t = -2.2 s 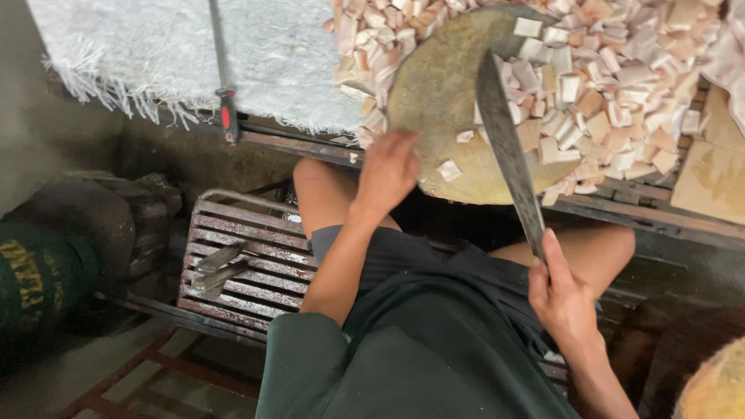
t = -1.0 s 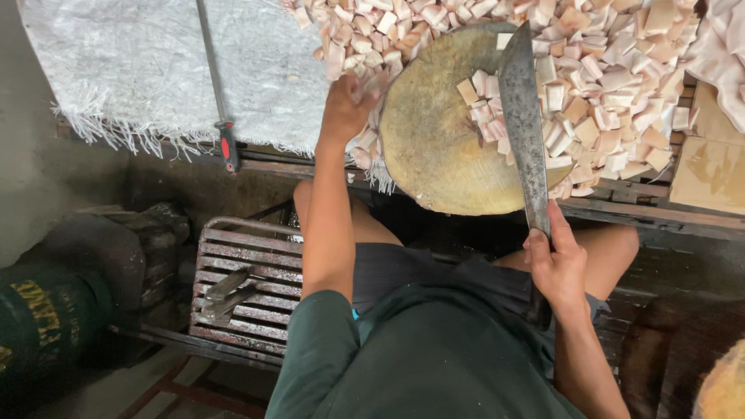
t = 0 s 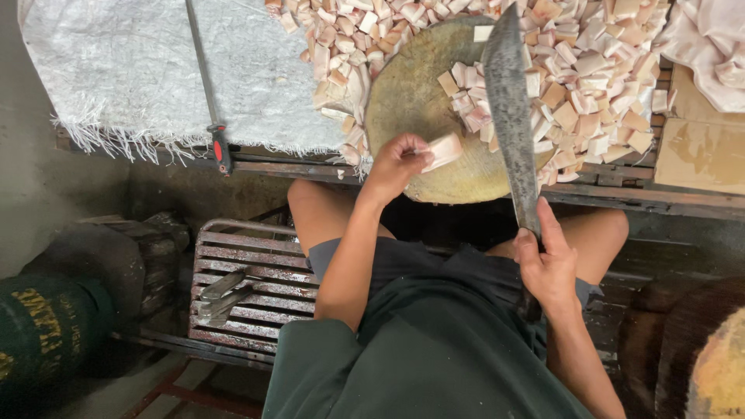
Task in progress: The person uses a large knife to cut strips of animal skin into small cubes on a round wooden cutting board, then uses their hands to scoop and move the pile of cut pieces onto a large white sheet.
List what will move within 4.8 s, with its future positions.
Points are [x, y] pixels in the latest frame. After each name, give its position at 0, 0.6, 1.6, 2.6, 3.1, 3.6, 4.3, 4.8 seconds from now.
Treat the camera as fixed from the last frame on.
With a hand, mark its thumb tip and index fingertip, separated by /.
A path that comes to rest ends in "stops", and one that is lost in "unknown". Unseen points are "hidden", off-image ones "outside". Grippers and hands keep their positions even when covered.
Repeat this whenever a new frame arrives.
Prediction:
large machete knife: [520, 163] [481, 175] [482, 189] [459, 195] [469, 207] [486, 140] [508, 154] [507, 148]
short pink skin strip: [435, 152] [437, 166] [436, 175] [433, 170] hidden hidden hidden hidden
long white skin strip: hidden hidden hidden hidden hidden [349, 95] [397, 124] [383, 124]
left hand: [429, 156]/[425, 147] [412, 169]/[413, 161] [420, 171]/[422, 163] [423, 175]/[417, 170] [356, 139]/[341, 126] [358, 120]/[361, 87] [402, 152]/[409, 128] [381, 95]/[370, 81]
right hand: [522, 232]/[542, 199] [511, 250]/[517, 216] [516, 264]/[515, 226] [491, 261]/[489, 223] [516, 270]/[512, 239] [511, 200]/[511, 168] [519, 216]/[533, 186] [516, 208]/[529, 178]

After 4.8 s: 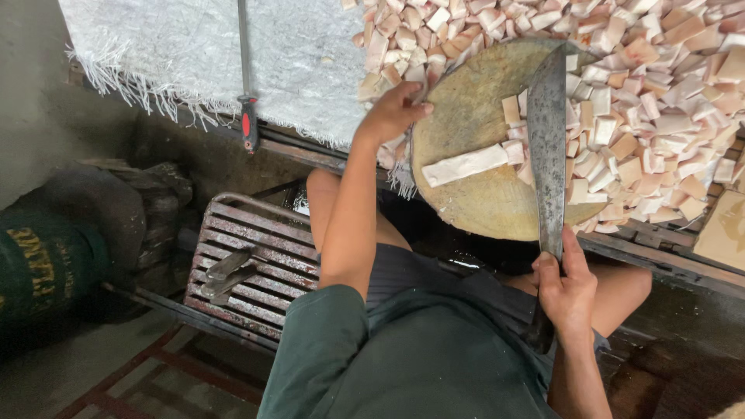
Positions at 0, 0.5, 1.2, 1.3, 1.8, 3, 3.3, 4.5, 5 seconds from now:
large machete knife: [549, 192] [572, 201] [558, 194] [557, 192] [555, 180] [524, 181] [529, 195] [511, 154] [537, 183]
flat white skin strip: [414, 84] [444, 103] [441, 119] [442, 118] [442, 118] [442, 118] [442, 118] [442, 118] hidden
pinkish skin strip: hidden hidden hidden hidden [396, 54] [463, 141] [463, 141] hidden hidden
wide pale skin strip: hidden hidden hidden hidden hidden [374, 80] [448, 90] [461, 134] [461, 134]
red-streaked skin strip: hidden hidden hidden hidden hidden [415, 88] [416, 86] [418, 75] [454, 114]
left hand: [427, 108]/[417, 89] [424, 131]/[423, 106] [447, 138]/[421, 117] [389, 72]/[372, 55] [394, 64]/[389, 61] [370, 75]/[347, 42] [421, 99]/[421, 84] [421, 84]/[421, 83] [395, 102]/[393, 89]
right hand: [546, 257]/[566, 228] [561, 274]/[588, 236] [547, 263]/[571, 227] [549, 260]/[572, 224] [544, 253]/[568, 214] [524, 246]/[541, 209] [527, 256]/[543, 219] [510, 217]/[527, 176] [531, 241]/[548, 201]

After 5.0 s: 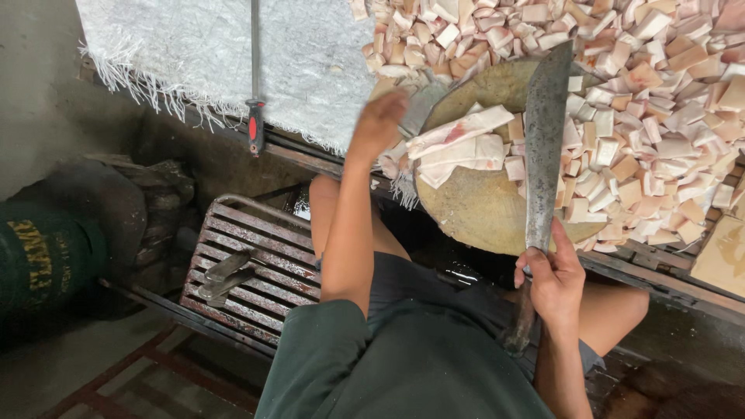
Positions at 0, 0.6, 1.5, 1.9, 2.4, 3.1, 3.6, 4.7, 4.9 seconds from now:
large machete knife: [541, 196] [524, 183] [536, 194] [546, 190] [524, 190] [534, 186] [545, 188] [557, 185] [539, 170]
red-streaked skin strip: [460, 130] [460, 130] [460, 130] [460, 130] [460, 130] [485, 118] [480, 127] stops
left hand: [405, 108]/[404, 95] [397, 88]/[375, 77] [461, 138]/[461, 123] [400, 78]/[394, 41] [404, 80]/[401, 53] [487, 141]/[481, 111] [473, 75]/[471, 57] [455, 74]/[473, 54] [458, 69]/[481, 52]
right hand: [533, 252]/[551, 214] [519, 242]/[536, 203] [530, 251]/[550, 213] [536, 248]/[557, 211] [518, 245]/[535, 208] [526, 248]/[548, 209] [535, 248]/[559, 211] [542, 249]/[568, 210] [530, 230]/[552, 190]

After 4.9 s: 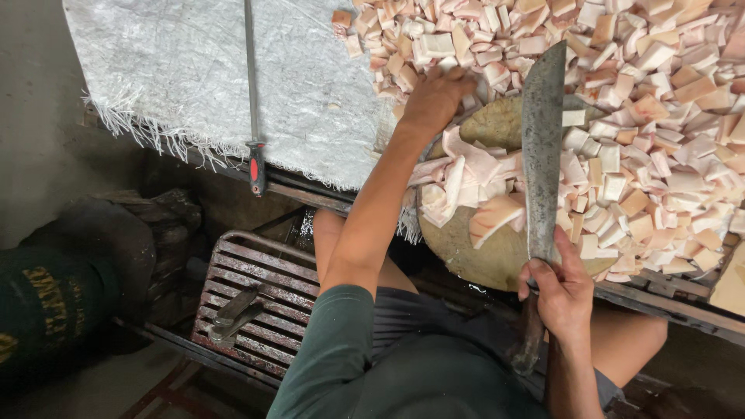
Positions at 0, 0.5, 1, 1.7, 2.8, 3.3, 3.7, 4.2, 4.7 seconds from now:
large machete knife: [541, 204] [547, 197] [538, 200] [551, 206] [543, 200] [556, 204] [604, 213] [586, 212] [584, 215]
left hand: [453, 101]/[475, 83] [465, 73]/[453, 53] [462, 113]/[468, 93] [400, 146]/[388, 130] [417, 114]/[417, 73] [399, 81]/[392, 62] [426, 135]/[425, 119] [409, 125]/[407, 104] [410, 118]/[413, 108]
right hand: [536, 266]/[556, 224] [538, 258]/[559, 218] [532, 260]/[551, 220] [540, 267]/[563, 227] [534, 265]/[555, 224] [545, 270]/[571, 230] [578, 279]/[607, 242] [565, 282]/[593, 243] [567, 286]/[596, 246]

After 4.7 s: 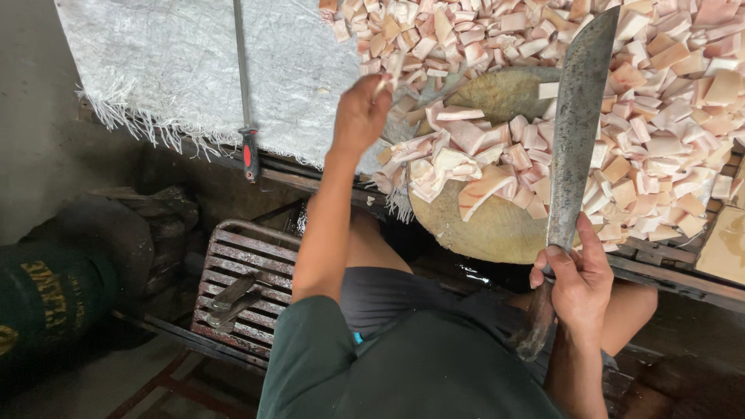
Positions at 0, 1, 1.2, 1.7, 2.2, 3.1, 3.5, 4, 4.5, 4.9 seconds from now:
large machete knife: [568, 180] [522, 148] [538, 153] [544, 104] [528, 107] [526, 105] [574, 133] [605, 190] [634, 231] [571, 236]
curved tan skin strip: [484, 190] [484, 190] [484, 190] [484, 190] [484, 190] [484, 190] [484, 190] [499, 196] [534, 215] [541, 218]
pile of cut skin cubes: [640, 140] [634, 149] [642, 147] [647, 55] [659, 11] [643, 7] outside stops
left hand: [389, 93]/[393, 83] [508, 284]/[493, 218] [511, 275]/[500, 212] [516, 232]/[502, 173] [508, 232]/[492, 174] [504, 237]/[489, 173] [544, 256]/[524, 200] [501, 217]/[487, 188] [504, 225]/[537, 207] [501, 227]/[522, 217]
right hand: [554, 252]/[581, 211] [526, 236]/[605, 207] [521, 208]/[588, 179] [551, 60]/[565, 10] [579, 7]/outside outside [539, 194]/[539, 178] [576, 273]/[571, 267] [616, 304]/[648, 269] [576, 312]/[593, 282]

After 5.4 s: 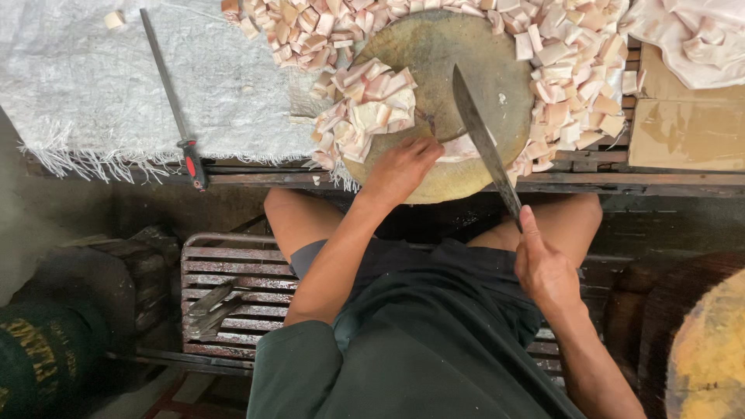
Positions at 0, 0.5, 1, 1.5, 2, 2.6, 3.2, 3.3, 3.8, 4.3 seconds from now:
large machete knife: [496, 172] [552, 155] [542, 153] [562, 159] [527, 149] [547, 154] [477, 207] [482, 184] [500, 139] [518, 169]
curved tan skin strip: [463, 148] [459, 143] [457, 146] [458, 149] [449, 149] [445, 147] hidden hidden hidden hidden
pale skin strip: hidden hidden hidden hidden hidden hidden hidden hidden [353, 111] [465, 152]
left hand: [426, 162]/[435, 150] [426, 164]/[431, 155] [429, 165]/[433, 155] [434, 168]/[439, 155] [419, 167]/[434, 156] [421, 163]/[429, 157] [393, 122]/[375, 87] [387, 116]/[366, 81] [373, 119]/[372, 105] [449, 137]/[446, 116]
right hand: [522, 246]/[528, 208] [552, 246]/[575, 220] [542, 254]/[567, 225] [555, 254]/[583, 229] [543, 249]/[564, 212] [545, 256]/[573, 233] [517, 273]/[517, 236] [520, 247]/[520, 213] [518, 206]/[525, 173] [528, 233]/[542, 201]

